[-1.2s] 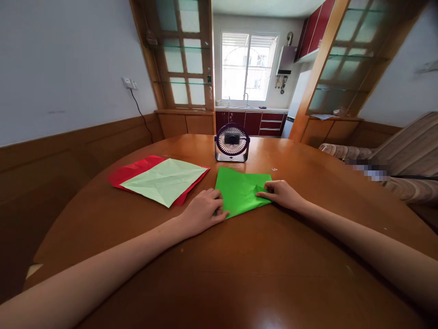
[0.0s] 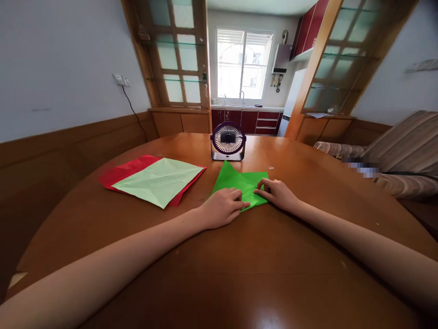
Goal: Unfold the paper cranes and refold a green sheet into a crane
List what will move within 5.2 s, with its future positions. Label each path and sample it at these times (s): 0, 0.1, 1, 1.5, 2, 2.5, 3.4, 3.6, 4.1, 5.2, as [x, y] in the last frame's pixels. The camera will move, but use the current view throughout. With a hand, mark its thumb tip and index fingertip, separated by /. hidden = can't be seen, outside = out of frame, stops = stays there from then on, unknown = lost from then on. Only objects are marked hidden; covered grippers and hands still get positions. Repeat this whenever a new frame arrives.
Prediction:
left hand: [242, 208]/[249, 207] [241, 208]/[250, 207] [242, 208]/[250, 208] [245, 210]/[255, 207] [249, 219]/[256, 208] [249, 220]/[256, 208] [236, 216]/[243, 214] [224, 220]/[232, 218] [217, 218]/[225, 216] [207, 228]/[217, 225]
right hand: [255, 191]/[258, 191] [255, 191]/[258, 192] [256, 190]/[256, 191] [258, 190]/[259, 182] [259, 192]/[259, 190] [261, 192]/[254, 192] [259, 200]/[249, 199] stops

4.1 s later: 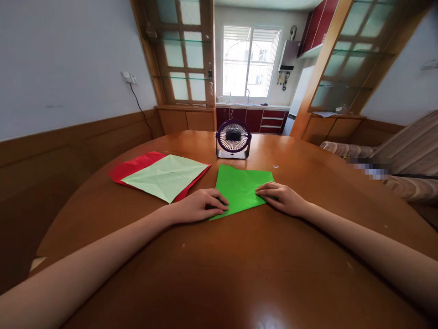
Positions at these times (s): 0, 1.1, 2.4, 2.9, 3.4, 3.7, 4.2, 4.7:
left hand: [223, 214]/[231, 212] [214, 223]/[223, 220] [238, 206]/[239, 209] [242, 209]/[244, 207] [244, 210]/[250, 208] [243, 212]/[254, 208] [241, 215]/[249, 213] [209, 222]/[227, 223]

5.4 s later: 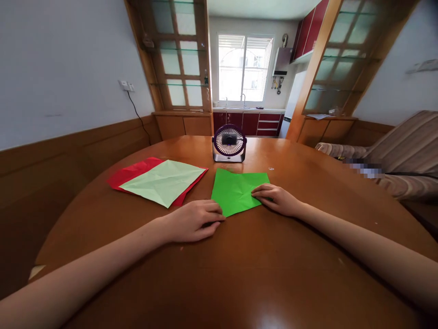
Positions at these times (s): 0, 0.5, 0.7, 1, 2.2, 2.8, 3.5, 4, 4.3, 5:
bright green paper sheet: [238, 189] [239, 189] [239, 188] [239, 189] [237, 191] [236, 192] [232, 204] [227, 201] [226, 201] [230, 206]
left hand: [219, 224]/[228, 224] [240, 215]/[249, 215] [245, 212]/[253, 212] [233, 218]/[241, 219] [222, 192]/[225, 181] [218, 195]/[216, 192] [226, 205]/[212, 205] [223, 204]/[218, 195] [225, 206]/[213, 204] [229, 210]/[228, 193]
right hand: [259, 199]/[250, 199] [259, 199]/[250, 199] [260, 199]/[250, 199] [260, 199]/[251, 199] [260, 194]/[252, 183] [269, 180]/[259, 189] [262, 211]/[247, 196] [253, 196]/[247, 182] [243, 200]/[239, 191] [248, 192]/[240, 180]

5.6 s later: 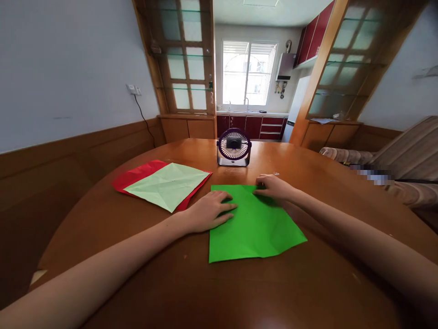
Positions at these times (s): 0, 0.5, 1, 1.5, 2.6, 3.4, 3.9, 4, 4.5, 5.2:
bright green paper sheet: [248, 218] [247, 218] [242, 226] [245, 228] [244, 236] stops
left hand: [233, 216]/[238, 208] [229, 221]/[241, 210] [232, 210]/[231, 203] [243, 225]/[247, 208] [236, 223]/[245, 208] [236, 223]/[245, 208] [236, 223]/[245, 208] [236, 222]/[243, 204] [234, 217]/[232, 196] [233, 215]/[226, 192]
right hand: [254, 193]/[257, 191] [259, 194]/[258, 191] [263, 208]/[249, 202] [267, 201]/[253, 191] [266, 240]/[247, 224] [267, 240]/[248, 228] stops

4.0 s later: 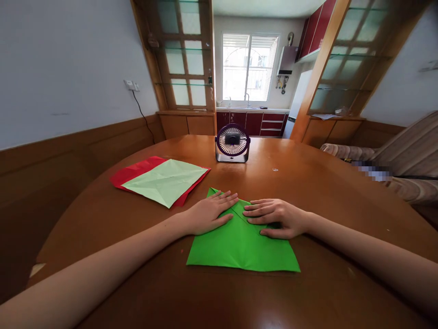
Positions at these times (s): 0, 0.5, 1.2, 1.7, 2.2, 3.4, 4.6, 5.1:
left hand: [233, 218]/[240, 200] [232, 213]/[229, 192] [230, 211]/[224, 188] [231, 217]/[237, 198] [232, 217]/[238, 198] [229, 211]/[233, 195] [233, 197]/[232, 199] [238, 196]/[236, 199]
right hand: [264, 237]/[245, 224] [264, 236]/[245, 224] [264, 236]/[246, 224] [264, 236]/[246, 224] [264, 235]/[246, 224] [262, 214]/[248, 208] [247, 203]/[241, 197] [251, 202]/[247, 197]

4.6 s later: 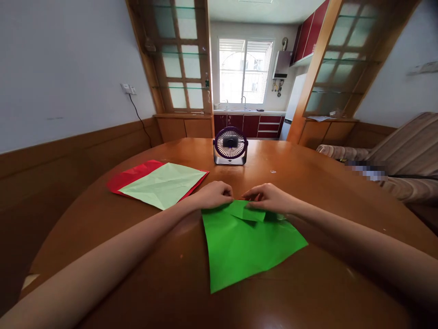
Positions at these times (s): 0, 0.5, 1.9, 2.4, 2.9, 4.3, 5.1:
bright green paper sheet: [245, 236] [249, 237] [272, 227] [275, 228] [275, 228] [276, 227] [248, 219]
left hand: [232, 200]/[231, 203] [237, 200]/[235, 202] [215, 204]/[215, 208] [212, 208]/[213, 212] [229, 203]/[228, 207] [218, 208]/[215, 211] [219, 196]/[219, 202]
right hand: [247, 206]/[240, 200] [250, 205]/[246, 200] [266, 194]/[262, 191] [269, 194]/[265, 192] [268, 194]/[264, 193] [269, 196]/[265, 194] [255, 185]/[249, 181]

